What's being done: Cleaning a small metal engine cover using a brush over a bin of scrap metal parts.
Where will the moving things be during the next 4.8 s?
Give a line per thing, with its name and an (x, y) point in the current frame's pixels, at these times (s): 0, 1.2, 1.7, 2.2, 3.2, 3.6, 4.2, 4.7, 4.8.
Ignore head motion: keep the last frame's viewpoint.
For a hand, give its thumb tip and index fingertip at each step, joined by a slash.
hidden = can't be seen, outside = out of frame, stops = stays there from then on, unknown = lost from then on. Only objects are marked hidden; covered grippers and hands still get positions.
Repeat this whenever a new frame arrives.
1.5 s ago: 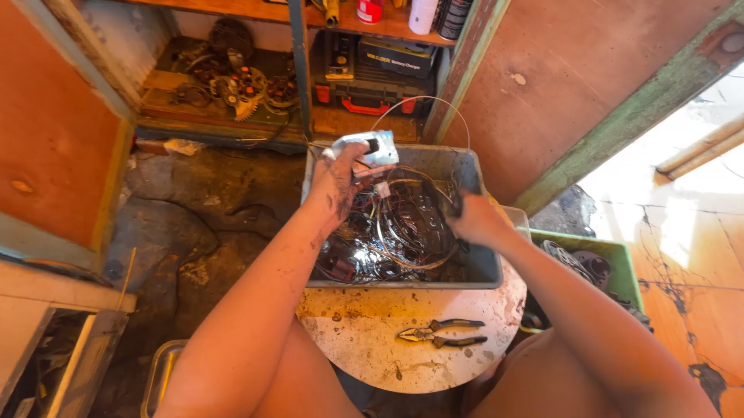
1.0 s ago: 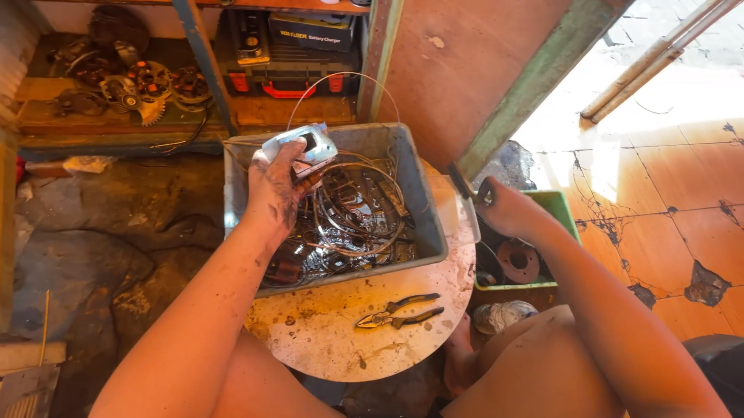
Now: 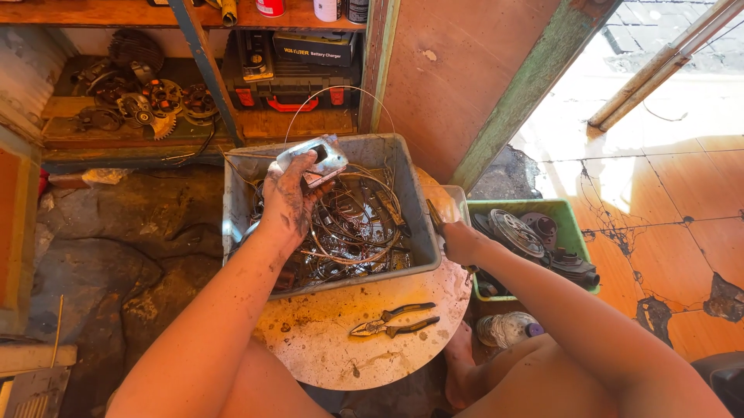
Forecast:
small metal engine cover: (314, 161) (296, 152) (295, 156) (294, 154) (299, 161) (295, 153) (283, 159) (290, 155) (293, 155)
yellow and black wire brush: (437, 219) (437, 230) (441, 217) (440, 220) (318, 163) (309, 169) (306, 172) (314, 161) (321, 157)
left hand: (301, 156)/(298, 156) (251, 167)/(272, 154) (257, 163)/(277, 159) (276, 141)/(282, 153) (267, 162)/(286, 163) (271, 151)/(299, 158) (255, 148)/(268, 154) (246, 160)/(266, 162) (254, 161)/(269, 163)
right hand: (445, 246)/(445, 242) (448, 254)/(441, 241) (451, 235)/(446, 228) (450, 238)/(445, 226) (340, 200)/(328, 184) (328, 204)/(319, 194) (326, 210)/(314, 196) (335, 198)/(322, 178) (342, 194)/(330, 180)

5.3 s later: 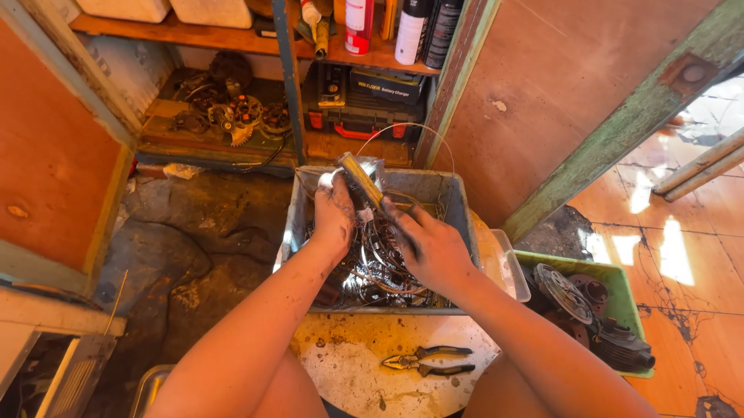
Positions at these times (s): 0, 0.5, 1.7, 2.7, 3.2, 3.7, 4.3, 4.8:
small metal engine cover: (362, 183) (361, 183) (346, 188) (417, 202) (401, 212) (391, 208) (368, 192) (374, 194)
yellow and black wire brush: (377, 200) (407, 192) (388, 202) (444, 184) (418, 183) (412, 186) (400, 208) (412, 197)
left hand: (326, 190)/(337, 185) (362, 182)/(359, 196) (330, 170)/(334, 169) (409, 196)/(415, 205) (384, 186)/(387, 199) (380, 180)/(383, 196) (360, 171)/(360, 177) (403, 209)/(396, 205)
right hand: (400, 238)/(388, 215) (414, 219)/(412, 207) (403, 233)/(398, 223) (415, 199)/(448, 193) (395, 242)/(419, 196) (412, 216)/(428, 203) (413, 249)/(407, 224) (428, 234)/(424, 216)

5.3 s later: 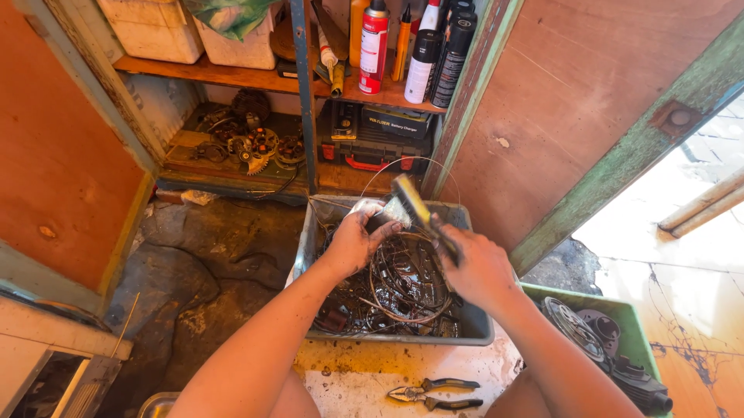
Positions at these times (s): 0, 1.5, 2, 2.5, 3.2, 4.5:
small metal engine cover: (389, 215) (382, 210) (370, 206) (376, 220) (407, 281) (361, 222)
yellow and black wire brush: (424, 217) (426, 212) (405, 218) (419, 218) (418, 240) (404, 240)
left hand: (406, 230)/(395, 227) (364, 198)/(376, 202) (342, 185)/(353, 197) (348, 199)/(363, 208) (394, 265)/(405, 267) (340, 198)/(361, 237)
right hand: (443, 255)/(435, 235) (436, 244)/(434, 226) (416, 257)/(416, 239) (415, 242)/(422, 233) (416, 301)/(422, 256) (417, 272)/(409, 265)

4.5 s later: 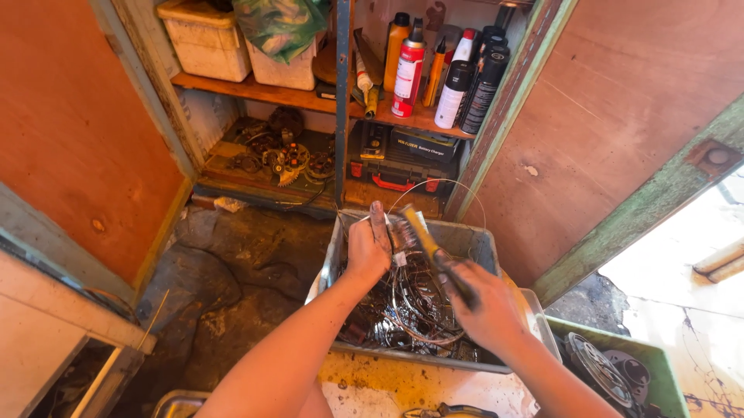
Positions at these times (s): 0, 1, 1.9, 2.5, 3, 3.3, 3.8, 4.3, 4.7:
small metal engine cover: (396, 232) (394, 230) (448, 235) (436, 249) (425, 249) (419, 246) (415, 247) (412, 243) (407, 239)
yellow and black wire brush: (436, 253) (433, 250) (471, 291) (465, 238) (461, 266) (476, 258) (461, 259) (454, 249) (446, 255)
left hand: (379, 208)/(394, 247) (370, 205)/(381, 240) (458, 245)/(456, 234) (414, 219)/(411, 243) (408, 227)/(413, 250) (399, 221)/(406, 251) (406, 225)/(405, 252) (394, 218)/(406, 244) (381, 212)/(397, 242)
right hand: (448, 285)/(439, 278) (443, 284)/(435, 273) (455, 251)/(452, 248) (439, 282)/(457, 238) (465, 278)/(465, 247) (477, 270)/(473, 240) (460, 286)/(465, 248) (467, 287)/(460, 264) (454, 292)/(446, 276)

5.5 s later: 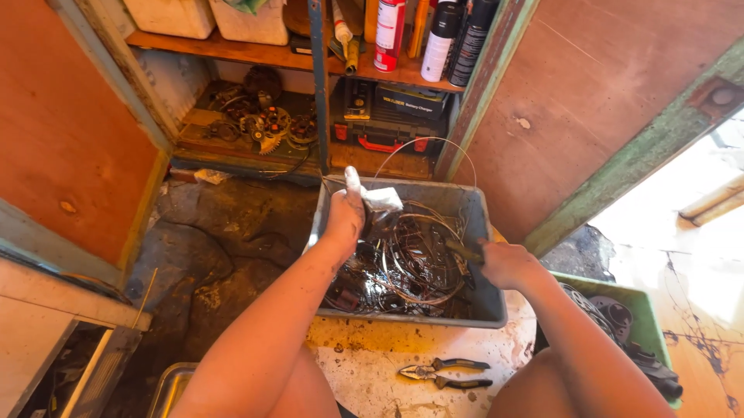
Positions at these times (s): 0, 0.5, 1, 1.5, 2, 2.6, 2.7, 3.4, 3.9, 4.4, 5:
small metal engine cover: (381, 206) (385, 205) (385, 204) (403, 210) (407, 210) (409, 216) (413, 227) (410, 243) (404, 232) stops
yellow and black wire brush: (463, 251) (464, 289) stops
paintbrush with dark handle: hidden (452, 244) (471, 228) (525, 254) (532, 249) (519, 223) (497, 220) (469, 236) (464, 233) (473, 230) (456, 239)
left hand: (350, 172)/(370, 204) (356, 175)/(366, 198) (361, 178)/(365, 198) (391, 188)/(381, 200) (391, 190)/(389, 205) (380, 183)/(383, 196) (399, 181)/(420, 218) (389, 187)/(400, 234) (374, 184)/(395, 221) (374, 181)/(393, 214) (365, 179)/(384, 209)
right hand: (486, 266)/(478, 245) (461, 265)/(461, 248) (464, 237)/(469, 221) (528, 261)/(532, 249) (545, 250)/(544, 243) (551, 214)/(545, 215) (530, 213)/(528, 214) (483, 223)/(483, 229) (490, 227)/(487, 226) (490, 226)/(485, 232) (478, 235)/(472, 237)

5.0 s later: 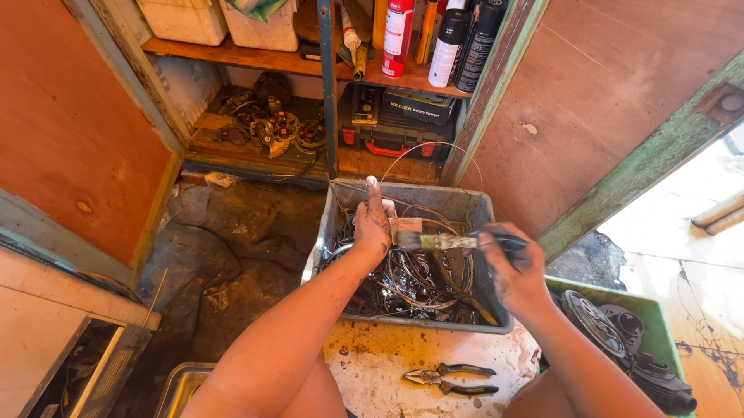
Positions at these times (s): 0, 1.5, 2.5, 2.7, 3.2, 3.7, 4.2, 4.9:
small metal engine cover: (407, 230) (442, 231) (412, 254) (416, 263) (423, 256) (417, 256) (420, 263) (401, 251)
paintbrush with dark handle: (458, 242) (463, 261) (576, 234) (555, 246) (523, 266) (540, 249) (469, 257) (455, 246)
left hand: (370, 182)/(388, 212) (411, 201)/(428, 229) (388, 217)/(398, 243) (391, 235)/(398, 256) (395, 228)/(397, 254) (392, 224)/(400, 238) (393, 217)/(411, 244) (368, 203)/(401, 232)
right hand: (480, 238)/(474, 240) (460, 216)/(468, 221) (564, 226)/(566, 209) (555, 239)/(550, 245) (520, 265)/(518, 269) (541, 243)/(553, 247) (483, 248)/(480, 249) (456, 254)/(450, 245)

